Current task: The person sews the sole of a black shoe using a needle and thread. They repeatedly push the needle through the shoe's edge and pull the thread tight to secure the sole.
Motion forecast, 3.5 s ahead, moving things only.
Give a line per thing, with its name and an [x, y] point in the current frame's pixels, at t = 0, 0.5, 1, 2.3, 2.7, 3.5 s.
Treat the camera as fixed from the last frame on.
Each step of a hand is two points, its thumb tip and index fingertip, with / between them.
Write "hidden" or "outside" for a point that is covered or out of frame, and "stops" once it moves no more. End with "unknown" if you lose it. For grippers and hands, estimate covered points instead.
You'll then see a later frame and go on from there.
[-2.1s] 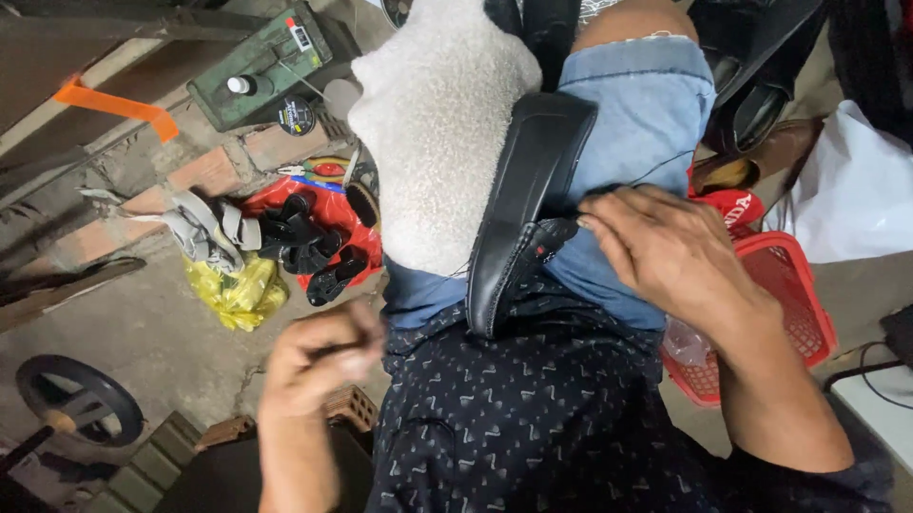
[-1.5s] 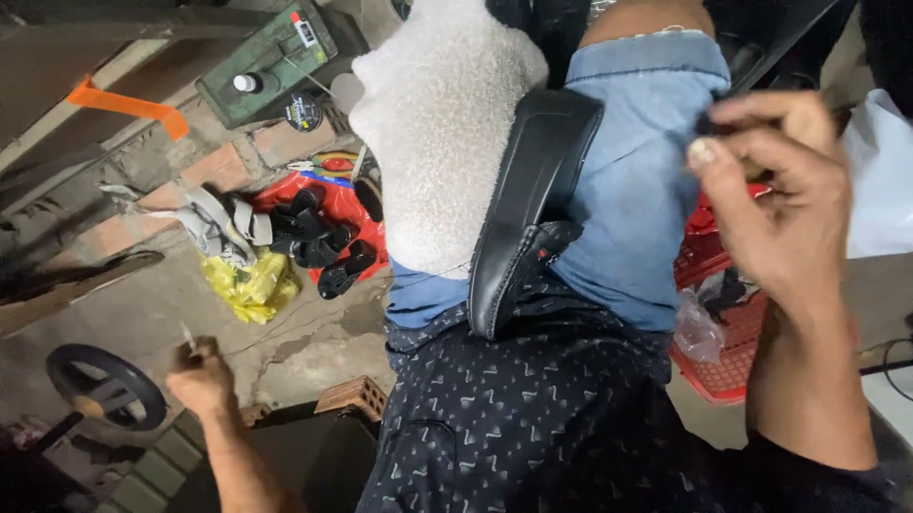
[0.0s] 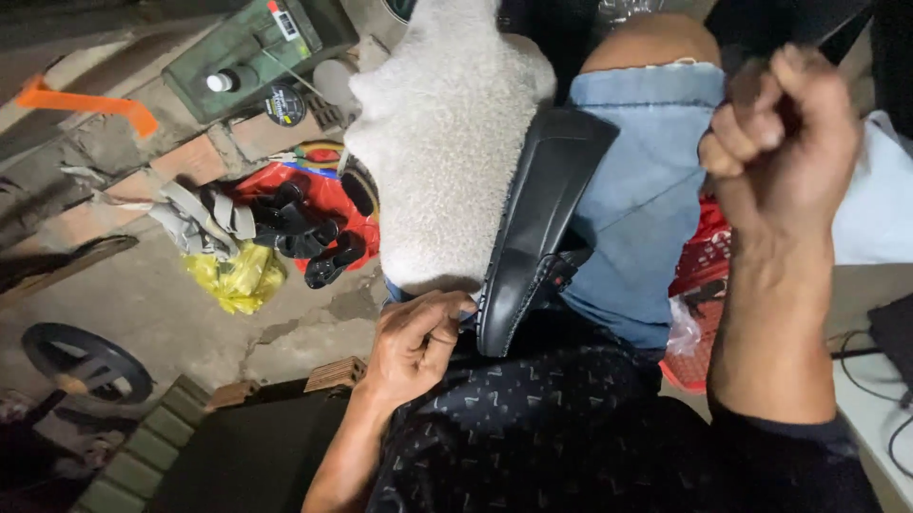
black leather loafer: [539, 225] [546, 225] [566, 234] [557, 233] [549, 224] [552, 193]
sewing awl needle: [468, 299] [468, 325] [469, 354] [479, 333] [491, 323] hidden
thin black thread: [628, 214] [663, 227] stops
left hand: [448, 316]/[461, 320] [419, 357]/[426, 320] [426, 387]/[453, 354] [412, 376]/[467, 331] [435, 371]/[482, 309] [470, 343]/[487, 312]
right hand: [780, 60]/[767, 109] [509, 304]/[503, 266] [537, 323]/[527, 306] [521, 342]/[505, 324] [509, 313]/[509, 308] [501, 304]/[504, 292]

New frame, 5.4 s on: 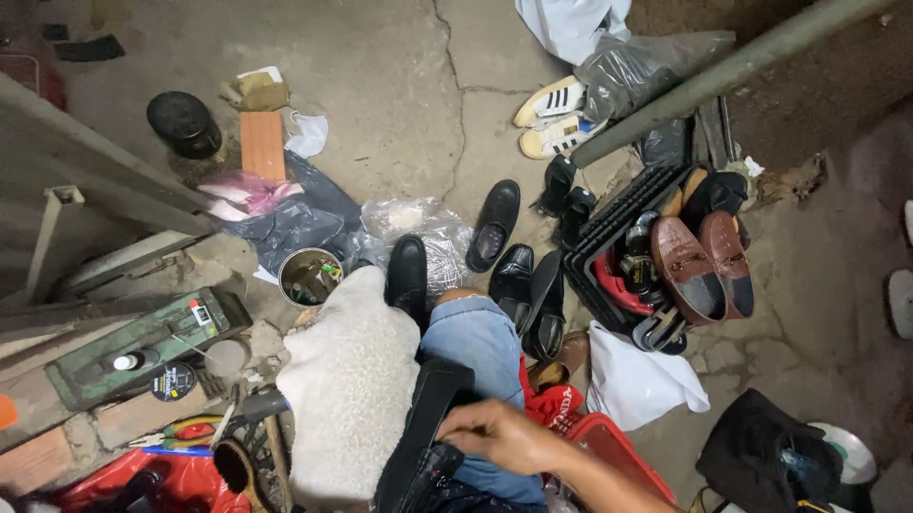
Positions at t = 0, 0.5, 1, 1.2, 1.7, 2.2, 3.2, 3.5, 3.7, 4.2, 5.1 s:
black leather loafer: [425, 442] [413, 441] [416, 445] [419, 439] [418, 443] [415, 439] [420, 427] [422, 431] stops
sewing awl needle: hidden hidden hidden hidden hidden hidden [291, 511] outside outside outside outside
right hand: [449, 443]/[430, 440] [423, 470]/[405, 477] [431, 468]/[406, 475] [449, 457]/[410, 459] [424, 470]/[413, 480] [441, 435]/[415, 445] [432, 432]/[404, 424] [444, 412]/[448, 414] [451, 403]/[446, 401] [429, 435]/[424, 438] [412, 424]/[416, 447]

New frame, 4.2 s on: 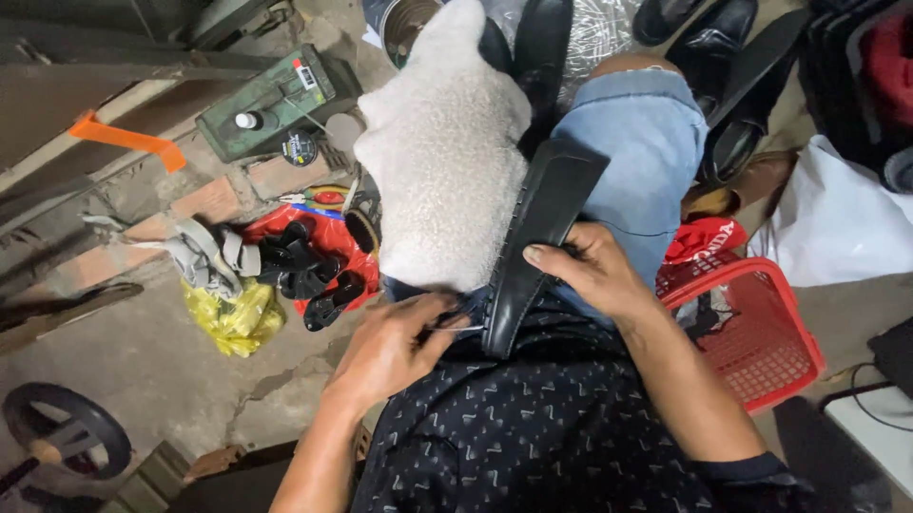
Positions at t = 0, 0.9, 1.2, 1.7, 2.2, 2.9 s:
sewing awl needle: [462, 329] [436, 453] [420, 397] [399, 320] [405, 319] [477, 318]
thin black thread: [645, 234] [645, 234] [645, 234] [447, 297] [450, 296] [620, 210]
left hand: [455, 325]/[461, 308] [436, 397]/[393, 431] [395, 351]/[390, 352] [394, 311]/[399, 299] [388, 317]/[396, 283] [459, 307]/[472, 266]
right hand: [530, 252]/[524, 254] [511, 235]/[513, 261] [525, 239]/[523, 237] [590, 288]/[589, 284] [596, 276]/[605, 267] [691, 171]/[725, 147]

